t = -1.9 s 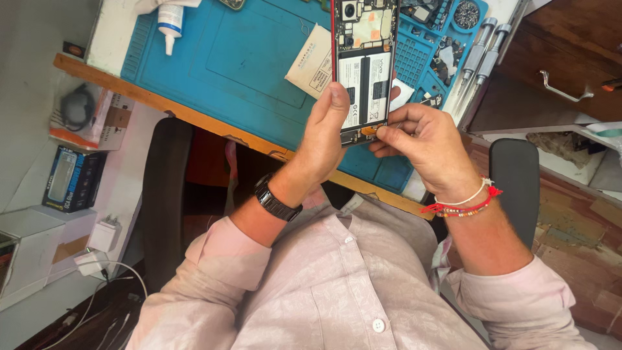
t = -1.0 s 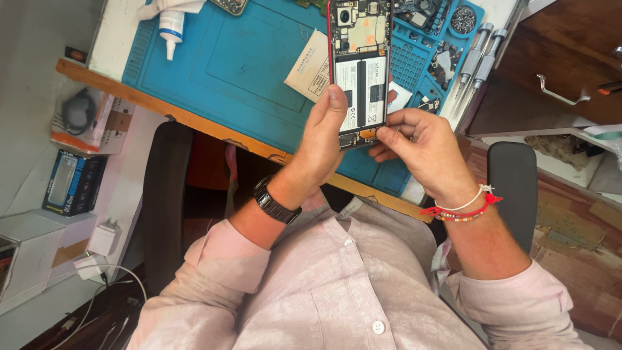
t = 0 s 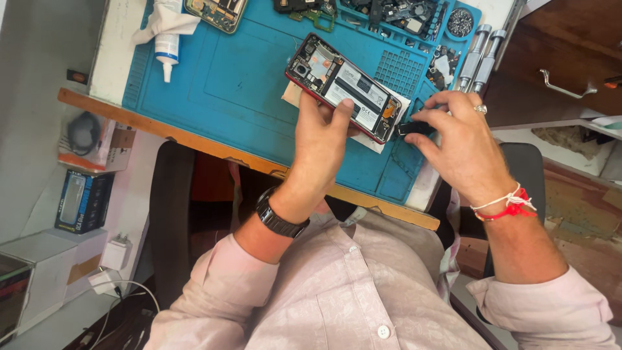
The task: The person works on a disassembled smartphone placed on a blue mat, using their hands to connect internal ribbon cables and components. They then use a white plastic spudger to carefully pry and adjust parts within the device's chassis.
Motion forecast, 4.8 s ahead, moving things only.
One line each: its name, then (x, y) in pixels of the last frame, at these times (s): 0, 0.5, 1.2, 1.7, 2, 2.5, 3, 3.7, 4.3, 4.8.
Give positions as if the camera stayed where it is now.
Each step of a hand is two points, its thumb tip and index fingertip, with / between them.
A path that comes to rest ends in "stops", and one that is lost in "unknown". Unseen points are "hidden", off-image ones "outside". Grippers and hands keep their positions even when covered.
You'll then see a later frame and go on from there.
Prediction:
small black speaker module: (414, 128) (417, 131) (370, 124) (368, 127) (367, 128) (370, 128) (372, 130) (372, 129) (373, 123) (375, 115)
left hand: (349, 100)/(335, 82) (320, 102)/(315, 111) (354, 138)/(351, 131) (356, 139)/(350, 136) (355, 138)/(349, 136) (353, 141)/(348, 139) (352, 141)/(352, 137) (353, 136)/(350, 131) (354, 132)/(351, 127) (359, 134)/(349, 124)
right hand: (410, 143)/(416, 122) (416, 137)/(411, 127) (381, 118)/(377, 112) (378, 119)/(376, 110) (376, 122)/(375, 110) (382, 115)/(384, 103) (381, 113)/(385, 104) (382, 118)/(394, 112) (390, 141)/(372, 127) (387, 153)/(368, 127)

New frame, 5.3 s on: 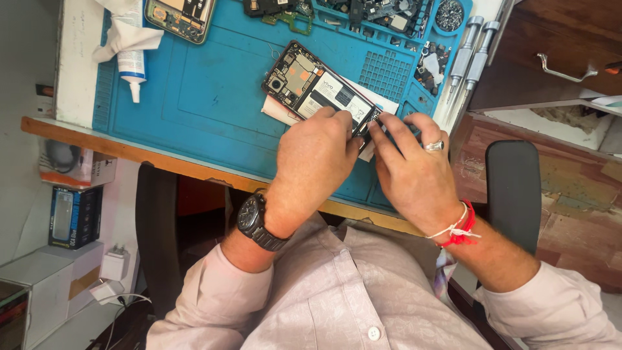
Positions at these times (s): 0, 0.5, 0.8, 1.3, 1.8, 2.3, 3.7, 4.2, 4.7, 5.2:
left hand: (358, 140)/(346, 136) (362, 140)/(347, 134) (363, 139)/(348, 134) (360, 136)/(350, 123) (361, 137)/(375, 108) (362, 138)/(374, 115) (377, 136)/(364, 137) (366, 135)/(373, 111) stops
right hand: (383, 153)/(372, 124) (376, 156)/(372, 128) (373, 161)/(373, 130) (373, 163)/(369, 128) (376, 153)/(382, 123) (383, 154)/(383, 133) (390, 134)/(392, 112) (384, 126)/(393, 117) (385, 129)/(389, 111) (381, 137)/(392, 121)

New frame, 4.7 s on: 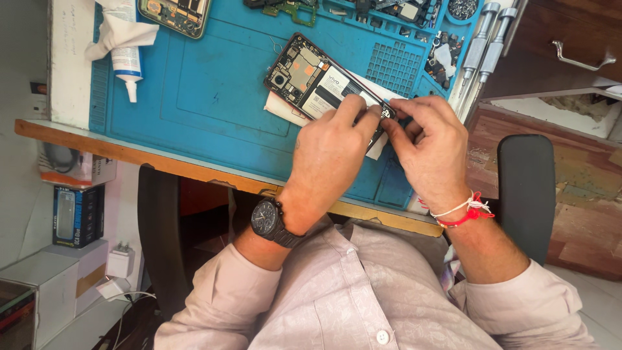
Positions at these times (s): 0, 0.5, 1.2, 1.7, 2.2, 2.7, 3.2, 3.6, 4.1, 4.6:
left hand: (366, 131)/(374, 109) (363, 130)/(374, 106) (364, 130)/(377, 109) (363, 129)/(372, 109) (365, 125)/(369, 104) (366, 126)/(370, 104) (366, 132)/(372, 115) (363, 134)/(368, 116) (355, 140)/(368, 117) (353, 134)/(360, 115)
right hand: (387, 123)/(392, 104) (382, 131)/(394, 114) (384, 128)/(393, 116) (383, 130)/(393, 118) (387, 132)/(396, 121) (385, 133)/(395, 120) (386, 133)/(390, 119) (385, 137)/(385, 126) (392, 146)/(374, 136) (387, 147)/(371, 132)

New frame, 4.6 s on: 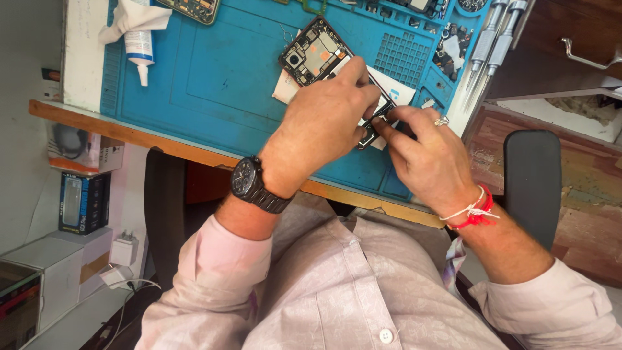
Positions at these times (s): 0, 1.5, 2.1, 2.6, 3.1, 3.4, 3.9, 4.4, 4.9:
left hand: (359, 127)/(366, 107) (366, 112)/(362, 111) (370, 108)/(367, 99) (370, 113)/(368, 104) (360, 120)/(365, 105) (361, 121)/(366, 106) (362, 118)/(363, 102) (363, 116)/(365, 104) (368, 120)/(367, 104)
right hand: (392, 140)/(376, 125) (413, 139)/(382, 125) (405, 132)/(382, 113) (389, 132)/(387, 111) (394, 133)/(380, 121) (397, 136)/(380, 125) (399, 139)/(387, 114) (399, 141)/(393, 114) (406, 137)/(388, 117)

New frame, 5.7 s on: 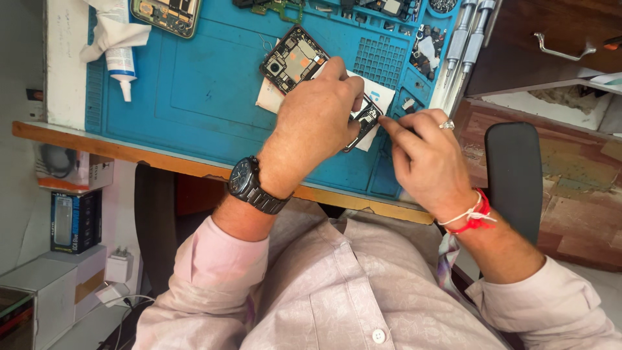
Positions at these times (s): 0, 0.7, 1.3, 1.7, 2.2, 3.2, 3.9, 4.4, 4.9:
small black speaker module: (363, 126) (361, 126) (358, 126) (364, 123) (367, 118) (367, 122) (373, 119) stops
left hand: (350, 123)/(350, 108) (352, 121)/(350, 103) (343, 108)/(345, 102) (351, 127)/(346, 114) (361, 121)/(354, 110) (353, 126)/(361, 105) (355, 127)/(365, 105) (366, 121)/(370, 106) (362, 129)/(368, 110)
right hand: (398, 141)/(381, 121) (374, 132)/(376, 109) (359, 140)/(376, 112) (380, 133)/(380, 111) (382, 129)/(384, 111) (378, 138)/(375, 101) (394, 121)/(379, 101) (395, 123)/(380, 102) (396, 127)/(378, 102)

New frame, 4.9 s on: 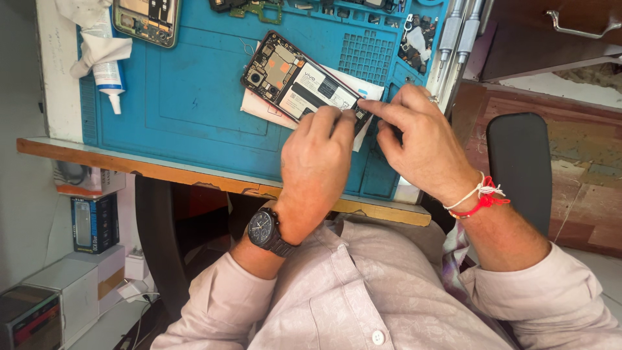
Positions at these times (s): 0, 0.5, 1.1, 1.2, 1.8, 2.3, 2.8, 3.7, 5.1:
opened red-framed smartphone: (306, 87) (305, 88) (306, 91) (306, 92) (305, 94) (307, 93) (309, 96) (340, 99) (370, 155)
small black speaker module: (360, 120) (362, 119) (352, 129) (348, 130) (356, 125) (356, 125) (356, 126) (382, 64) (371, 95)
left hand: (345, 132)/(349, 113) (352, 136)/(355, 113) (334, 126)/(358, 108) (328, 123)/(359, 106) (348, 127)/(361, 103) (350, 131)/(361, 104) (349, 127)/(350, 88) (363, 91)/(341, 56) (346, 101)/(359, 101)
right hand: (382, 128)/(361, 103) (381, 129)/(360, 105) (382, 126)/(363, 103) (381, 124)/(363, 103) (382, 124)/(373, 104) (375, 144)/(362, 118) (366, 139)/(362, 120) (398, 101)/(424, 41) (380, 112)/(381, 97)

